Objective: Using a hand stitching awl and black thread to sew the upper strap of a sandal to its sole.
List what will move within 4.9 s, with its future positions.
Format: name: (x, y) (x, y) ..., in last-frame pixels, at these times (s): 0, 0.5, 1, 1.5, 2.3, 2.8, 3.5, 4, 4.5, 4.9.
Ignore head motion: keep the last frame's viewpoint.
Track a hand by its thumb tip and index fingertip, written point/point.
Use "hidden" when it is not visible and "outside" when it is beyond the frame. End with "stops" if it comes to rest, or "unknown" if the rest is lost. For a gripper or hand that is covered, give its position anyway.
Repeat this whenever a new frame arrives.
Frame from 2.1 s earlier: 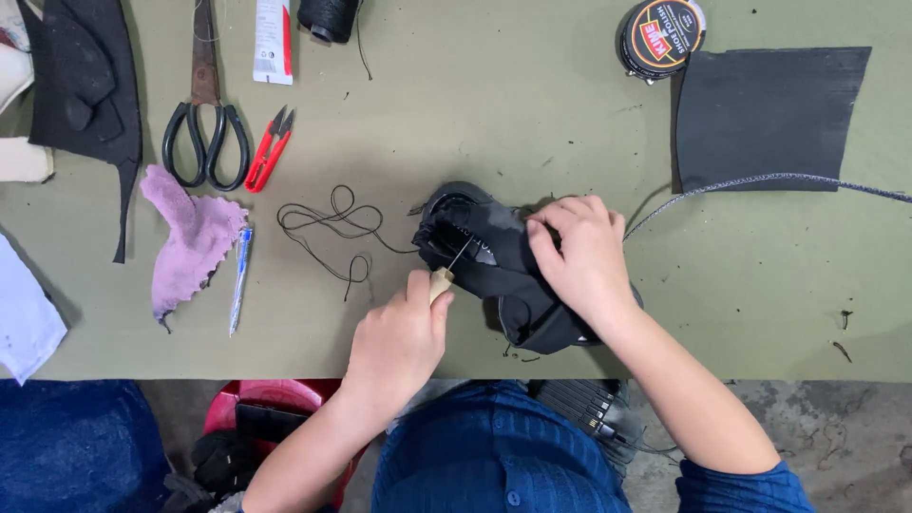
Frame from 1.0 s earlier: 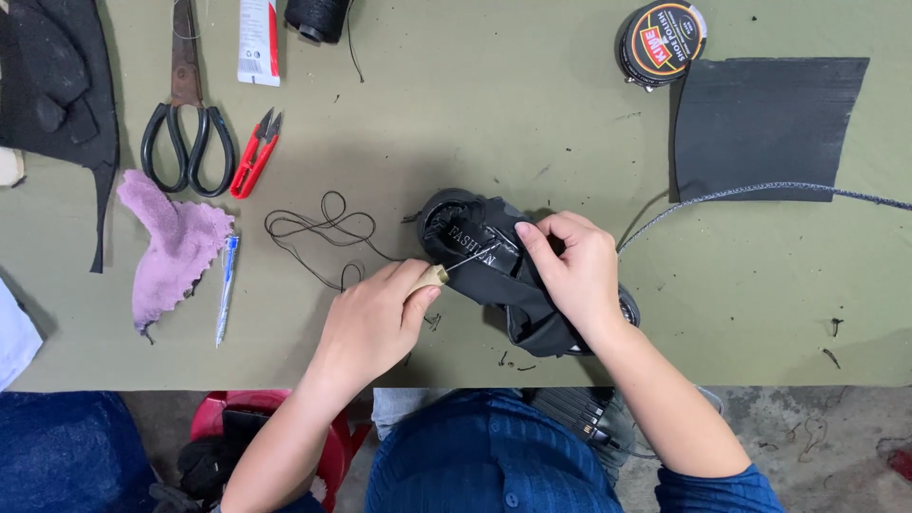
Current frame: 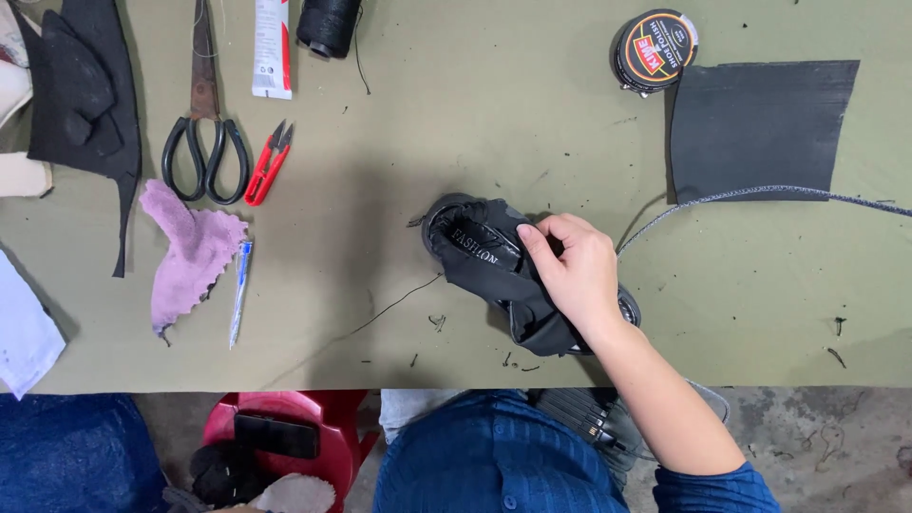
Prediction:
black sandal: (513, 276) (512, 281) (510, 316) (505, 318) (517, 352) (503, 327) stops
wooden-handled stitching awl: (324, 256) (418, 192) (399, 236) (414, 224) (468, 253) (437, 237) (426, 228) (421, 229) (421, 230) (416, 219)
black stitching thread: (378, 313) (329, 342) (426, 321) (523, 301) (555, 313) (566, 314) (641, 306) (652, 299) (613, 252) (607, 269)
left hand: (39, 465)/(47, 459) (454, 192)/(453, 154) (447, 235)/(466, 210) (454, 208)/(465, 201) (506, 268)/(520, 233) (466, 274)/(496, 221) (454, 262)/(475, 217) (451, 263)/(474, 219) (454, 267)/(483, 216) (451, 267)/(476, 204)
right hand: (527, 227)/(536, 250) (517, 271)/(527, 281) (535, 308)/(553, 234) (544, 308)/(546, 325) (681, 287)/(653, 303) (749, 307)/(707, 321) outside/(906, 384) outside (573, 350)/(568, 285) (531, 297)/(538, 310)

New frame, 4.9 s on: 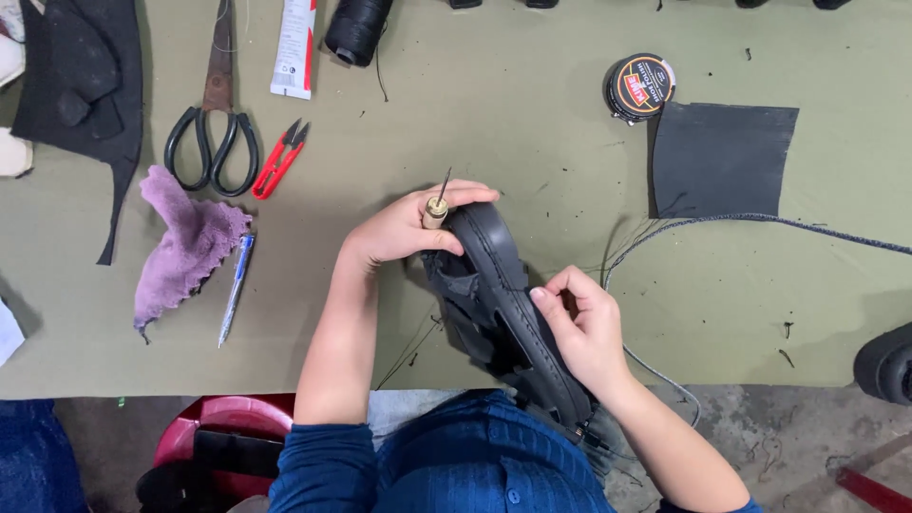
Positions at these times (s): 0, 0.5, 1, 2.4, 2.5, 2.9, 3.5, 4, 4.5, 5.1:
black sandal: (507, 313) (507, 296) (523, 294) (528, 293) (527, 293) (531, 303) (526, 306) (505, 305) stops
wooden-handled stitching awl: (435, 211) (425, 334) (411, 279) (463, 288) (463, 288) (464, 288) (465, 288) (320, 235) (464, 288) (470, 285)
black stitching thread: (606, 264) (565, 268) (584, 260) (570, 250) (560, 279) (573, 239) (570, 241) (578, 255) stops
left hand: (466, 257)/(491, 200) (448, 342)/(443, 321) (451, 269)/(460, 267) (466, 263)/(476, 270) (466, 264)/(472, 271) (463, 266)/(468, 274) (463, 266)/(461, 281) (343, 226)/(321, 234) (444, 319)/(460, 286) (443, 318)/(462, 285)
right hand: (537, 289)/(542, 302) (519, 293)/(557, 297) (531, 289)/(574, 293) (545, 285)/(580, 309) (557, 286)/(578, 315) (578, 262)/(577, 293) (579, 257)/(578, 288) (508, 308)/(550, 320) (511, 298)/(534, 257) (507, 298)/(528, 254)

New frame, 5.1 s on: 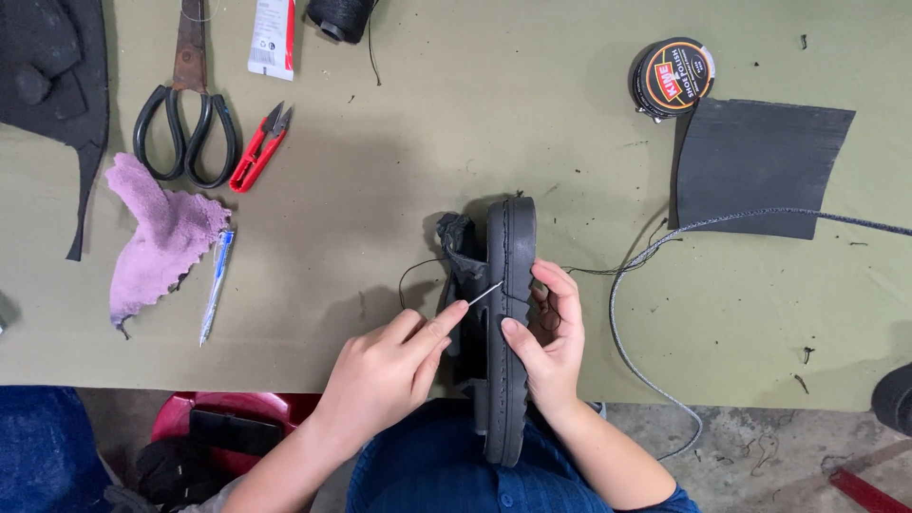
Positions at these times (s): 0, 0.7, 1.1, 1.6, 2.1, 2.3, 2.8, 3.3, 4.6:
wooden-handled stitching awl: (467, 305) (462, 329) (417, 288) (352, 231) (462, 310) (462, 310) (464, 314) (450, 350) (516, 217)
black stitching thread: (591, 271) (591, 271) (591, 271) (591, 271) (591, 271) (591, 271) (591, 271) (591, 271) (559, 302)
left hand: (436, 339)/(459, 305) (455, 356)/(477, 310) (450, 329)/(448, 341) (325, 280)/(343, 249) (437, 341)/(459, 310) (435, 339)/(462, 311) (424, 349)/(457, 315) (444, 372)/(469, 324) (542, 241)/(526, 222)
right hand: (507, 321)/(534, 271) (507, 322)/(533, 273) (508, 323)/(533, 271) (503, 320)/(538, 271) (500, 318)/(537, 270) (498, 318)/(535, 270) (507, 322)/(532, 274) (504, 321)/(529, 274) (544, 320)/(550, 313)

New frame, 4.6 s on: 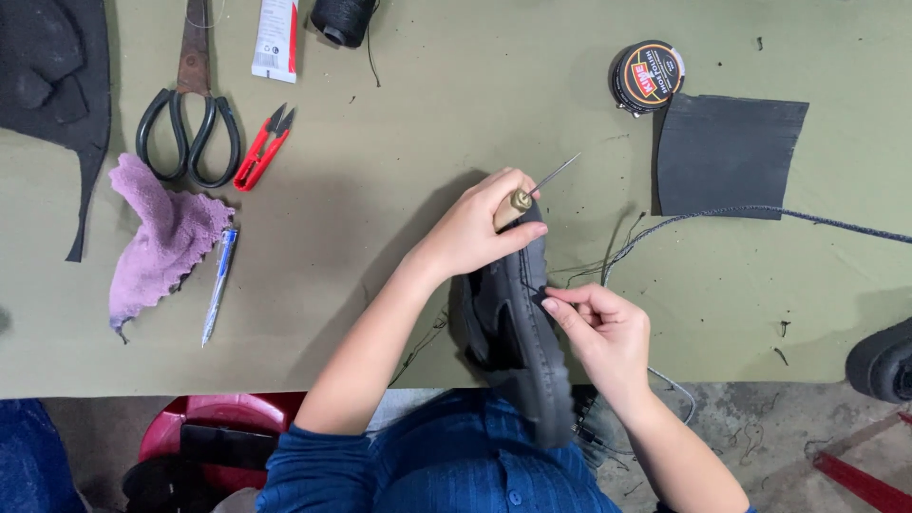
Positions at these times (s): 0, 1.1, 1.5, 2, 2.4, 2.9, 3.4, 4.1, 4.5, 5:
black sandal: (513, 319) (506, 324) (501, 324) (504, 321) (503, 320) (529, 275) (529, 262) (502, 301) stops
wooden-handled stitching awl: (514, 205) (447, 291) (442, 287) (449, 287) (448, 278) (392, 229) (440, 320) (421, 263) (424, 263) (430, 271)
black stitching thread: (559, 282) (586, 304) (584, 307) (578, 300) (574, 302) (589, 222) stops
left hand: (540, 226)/(524, 209) (486, 277)/(455, 286) (480, 272)/(452, 282) (485, 272)/(455, 283) (483, 267)/(453, 276) (433, 225)/(428, 224) (474, 337)/(472, 324) (441, 267)/(435, 227) (443, 263)/(439, 229) (458, 270)/(451, 229)
right hand: (544, 303)/(550, 296) (572, 354)/(521, 328) (576, 364)/(519, 329) (584, 379)/(522, 330) (584, 373)/(522, 325) (582, 299)/(583, 246) (532, 267)/(562, 209) (477, 285)/(503, 218) (460, 323)/(486, 223) (532, 270)/(528, 227)

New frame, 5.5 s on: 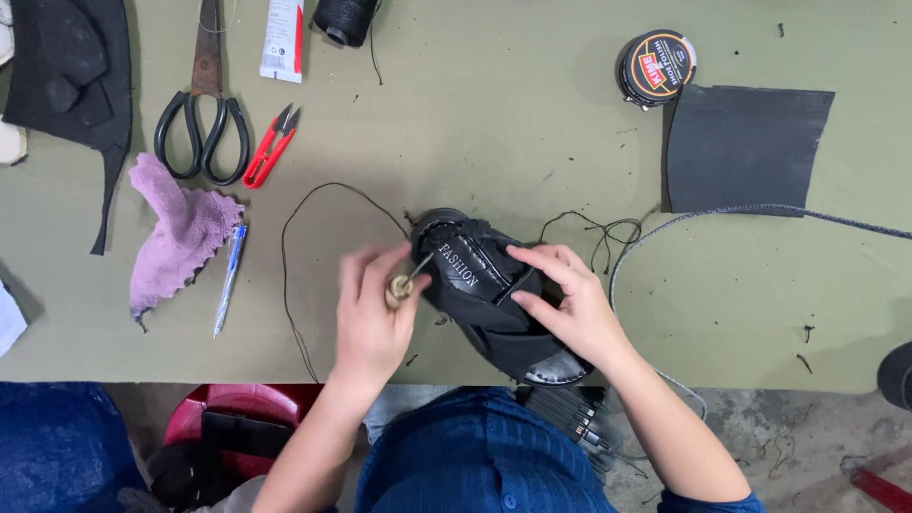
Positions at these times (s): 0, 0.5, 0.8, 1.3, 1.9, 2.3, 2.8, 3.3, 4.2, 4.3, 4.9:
black sandal: (499, 299) (501, 298) (503, 296) (501, 295) (481, 290) (451, 310) (444, 301) (438, 296) stops
wooden-handled stitching awl: (400, 288) (449, 318) (455, 310) (469, 294) (456, 302) (419, 343) (421, 351) (412, 363) (420, 352) (422, 350) (427, 347)
left hand: (429, 278)/(408, 246) (455, 332)/(437, 291) (458, 325)/(443, 285) (429, 329)/(449, 273) (454, 321)/(440, 283) (413, 369)/(415, 319) (418, 370)/(411, 322) (411, 384)/(404, 335) (423, 371)/(411, 331) (424, 367)/(413, 328) (427, 362)/(421, 321)
right hand: (515, 295)/(511, 253) (517, 299)/(517, 246) (517, 300)/(517, 247) (515, 298)/(517, 246) (511, 324)/(504, 293) (471, 419)/(455, 350) (486, 361)/(481, 322) (488, 346)/(479, 319) stops

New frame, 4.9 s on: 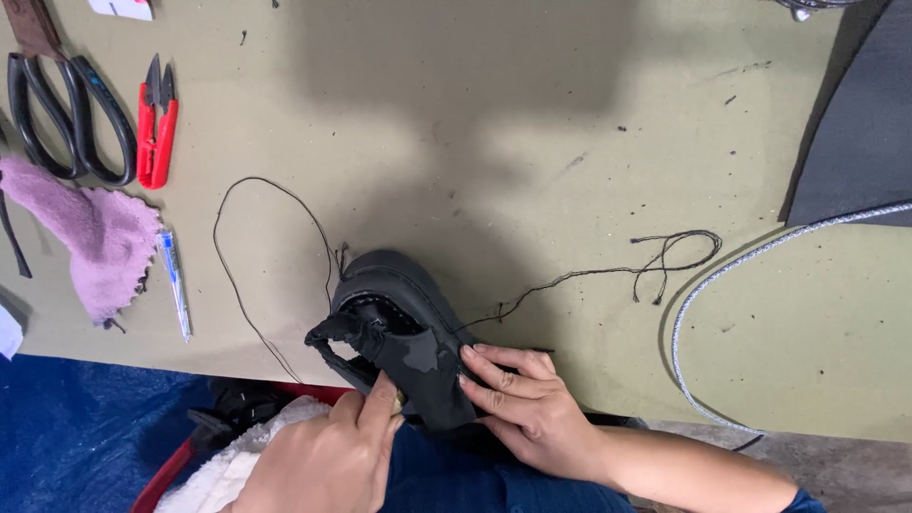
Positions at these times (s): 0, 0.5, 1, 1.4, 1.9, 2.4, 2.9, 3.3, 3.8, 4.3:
black sandal: (406, 342) (407, 344) (408, 339) (409, 339) (477, 376) (473, 364) (479, 326) (481, 327) (485, 325) (458, 344)
wooden-handled stitching awl: (398, 403) (400, 403) (410, 395) (419, 394) (394, 365) (386, 337) (392, 317) (394, 319) (399, 316) (409, 329)
black stitching thread: (580, 272) (580, 272) (580, 272) (580, 272) (580, 272) (554, 291) (526, 240) (530, 257) (518, 280) (510, 241)
left hand: (396, 426)/(391, 367) (396, 422)/(394, 373) (406, 411)/(393, 367) (412, 395)/(397, 377) (395, 376)/(397, 375) (395, 346)/(386, 349) (403, 325)/(405, 322) (411, 322)/(404, 321) (418, 319)/(404, 319) (426, 326)/(417, 323)
right hand: (472, 409)/(460, 383) (471, 412)/(458, 384) (469, 411)/(459, 382) (471, 410)/(455, 381) (566, 427)/(568, 315) (543, 394)/(519, 403) (471, 316)/(452, 295) (476, 338)/(470, 322) (460, 374)/(467, 371) (464, 363)/(463, 359)

